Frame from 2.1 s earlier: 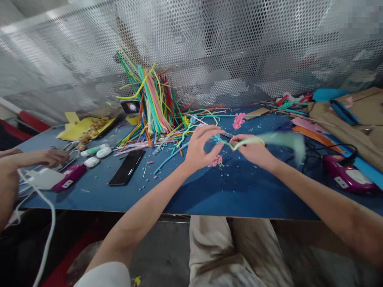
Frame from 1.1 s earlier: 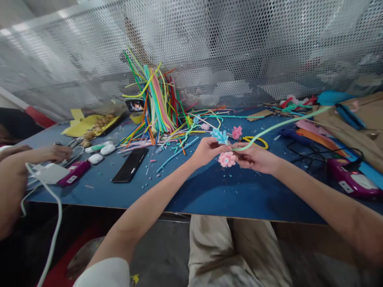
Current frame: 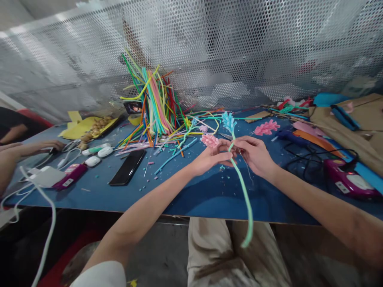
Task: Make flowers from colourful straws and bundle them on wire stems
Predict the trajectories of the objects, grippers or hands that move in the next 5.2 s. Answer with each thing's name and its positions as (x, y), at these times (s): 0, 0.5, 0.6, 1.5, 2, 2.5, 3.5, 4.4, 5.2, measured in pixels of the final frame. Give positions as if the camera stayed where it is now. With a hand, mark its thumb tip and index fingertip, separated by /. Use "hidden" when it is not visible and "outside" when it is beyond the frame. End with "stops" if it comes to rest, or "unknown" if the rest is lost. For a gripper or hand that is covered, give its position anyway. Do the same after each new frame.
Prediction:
pink and blue flower sprig: (232, 139) (232, 139) (232, 140) (230, 145) (228, 146) (226, 145) (225, 148) (236, 134) (228, 140)
light green pipe cleaner: (246, 194) (203, 178) (203, 183) (192, 178) (209, 163) (225, 149) (224, 149) (237, 149) (221, 142)
left hand: (234, 155)/(234, 148) (234, 145)/(231, 149) (234, 146)/(232, 149) (232, 153)/(228, 150) (229, 155)/(225, 156) (226, 152)/(225, 150) (224, 146)/(212, 153) (237, 161)/(238, 163) (216, 141)/(210, 148)
right hand: (234, 143)/(235, 144) (235, 141)/(235, 145) (234, 141)/(234, 143) (232, 149)/(234, 150) (231, 152)/(231, 150) (229, 152)/(228, 152) (229, 149)/(230, 152) (237, 136)/(237, 140) (232, 143)/(232, 147)

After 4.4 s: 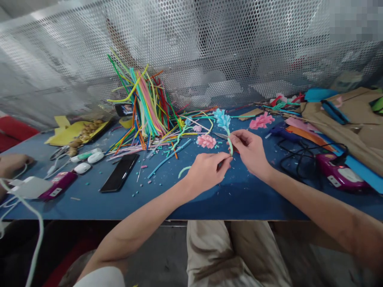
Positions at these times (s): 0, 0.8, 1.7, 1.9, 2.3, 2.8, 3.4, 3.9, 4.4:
pink and blue flower sprig: (229, 134) (221, 140) (229, 133) (226, 136) (222, 140) (224, 137) stops
light green pipe cleaner: (230, 149) (214, 143) (228, 148) (224, 147) (215, 143) (217, 141) (199, 186) (194, 186) (199, 191)
left hand: (230, 162)/(232, 163) (209, 142)/(204, 149) (226, 158)/(224, 160) unknown
right hand: (230, 136)/(230, 140) (224, 143)/(225, 147) (231, 135)/(230, 142) (228, 138)/(230, 147) (226, 142)/(226, 146) (226, 142)/(226, 143) (229, 139)/(229, 142) (228, 141)/(225, 142) (226, 143)/(224, 143)

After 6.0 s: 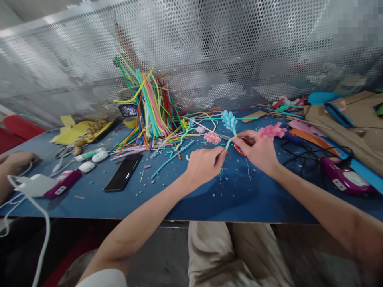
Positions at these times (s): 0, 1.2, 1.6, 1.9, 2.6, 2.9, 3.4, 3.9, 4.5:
pink and blue flower sprig: (234, 134) (232, 138) (233, 135) (241, 130) (241, 131) (235, 140) (235, 141) (233, 146) (232, 147)
light green pipe cleaner: (227, 147) (227, 147) (226, 146) (231, 152) (231, 150) (229, 151) (228, 150) (228, 156) (226, 157)
left hand: (224, 153)/(224, 156) (220, 151)/(221, 156) (223, 148)/(224, 157) (229, 159)/(230, 167) (230, 159)/(229, 167) (223, 157)/(222, 161) (226, 160)/(227, 161) (226, 164)/(227, 163) (223, 166)/(224, 165)
right hand: (234, 139)/(234, 141) (234, 143)/(234, 147) (237, 140)/(236, 142) (241, 135)/(240, 138) (242, 134)/(241, 137) (236, 144)/(237, 148) (232, 148)/(232, 150) (231, 154)/(237, 158) (228, 157)/(231, 159)

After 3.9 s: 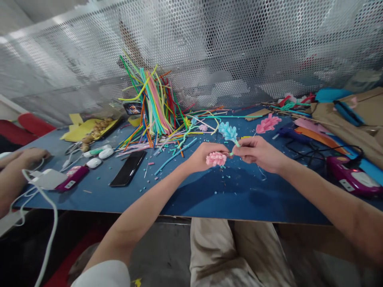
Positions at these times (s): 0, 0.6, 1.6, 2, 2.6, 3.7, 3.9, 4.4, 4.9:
pink and blue flower sprig: (236, 143) (234, 145) (242, 135) (236, 148) (246, 131) (245, 131) (248, 131) (240, 139) (248, 131)
light green pipe cleaner: (230, 154) (228, 155) (232, 144) (232, 144) (232, 144) (232, 144) (232, 145) (229, 145) (234, 146)
left hand: (228, 161)/(229, 161) (226, 164)/(227, 163) (227, 149)/(224, 157) (219, 151)/(214, 157) (231, 152)/(231, 155) (230, 152)/(226, 161) (230, 152)/(226, 161) (223, 145)/(218, 152) (234, 155)/(233, 161)
right hand: (233, 152)/(240, 156) (230, 155)/(233, 158) (237, 140)/(237, 144) (233, 153)/(234, 154) (241, 134)/(241, 139) (241, 133)/(244, 139) (242, 135)/(243, 140) (237, 142)/(242, 147) (242, 133)/(247, 143)

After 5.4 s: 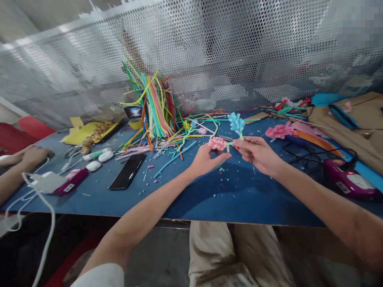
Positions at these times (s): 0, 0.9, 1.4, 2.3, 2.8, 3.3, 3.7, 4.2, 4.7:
pink and blue flower sprig: (241, 136) (232, 137) (229, 145) (190, 131) (190, 130) (194, 131) (202, 133) (211, 135) (212, 134)
light green pipe cleaner: (228, 147) (218, 161) (246, 174) (226, 125) (224, 122) (221, 117) (226, 123) (229, 128) (227, 149)
left hand: (231, 154)/(226, 153) (222, 141)/(222, 141) (230, 159)/(228, 164) (205, 133)/(205, 134) (203, 132)/(204, 135) (205, 132)/(207, 137) (212, 139)/(210, 144) (215, 145)/(214, 149) (217, 141)/(216, 146)
right hand: (235, 142)/(241, 149) (235, 139)/(235, 144) (236, 145)/(235, 148) (246, 151)/(248, 144) (244, 146)/(252, 147) (233, 156)/(243, 149) (234, 157)/(243, 150) (237, 155)/(242, 149) (239, 148)/(249, 149)

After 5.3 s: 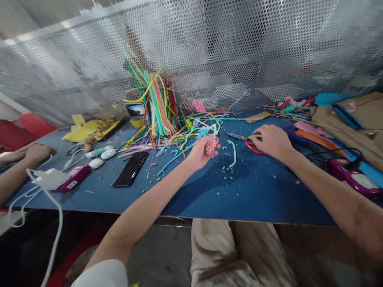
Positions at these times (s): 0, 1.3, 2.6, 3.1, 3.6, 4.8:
pink and blue flower sprig: (209, 131) (233, 150) (235, 152) (237, 146) (237, 146) (241, 142)
left hand: (216, 137)/(216, 140) (234, 161)/(229, 167) (235, 161)/(234, 163) (234, 153)/(233, 156) (233, 152)/(234, 155) (231, 147)/(230, 147)
right hand: (250, 139)/(253, 137) (239, 153)/(237, 150) (238, 152)/(240, 150) (237, 146)/(238, 146) (236, 145)/(238, 146) (238, 140)/(239, 141)

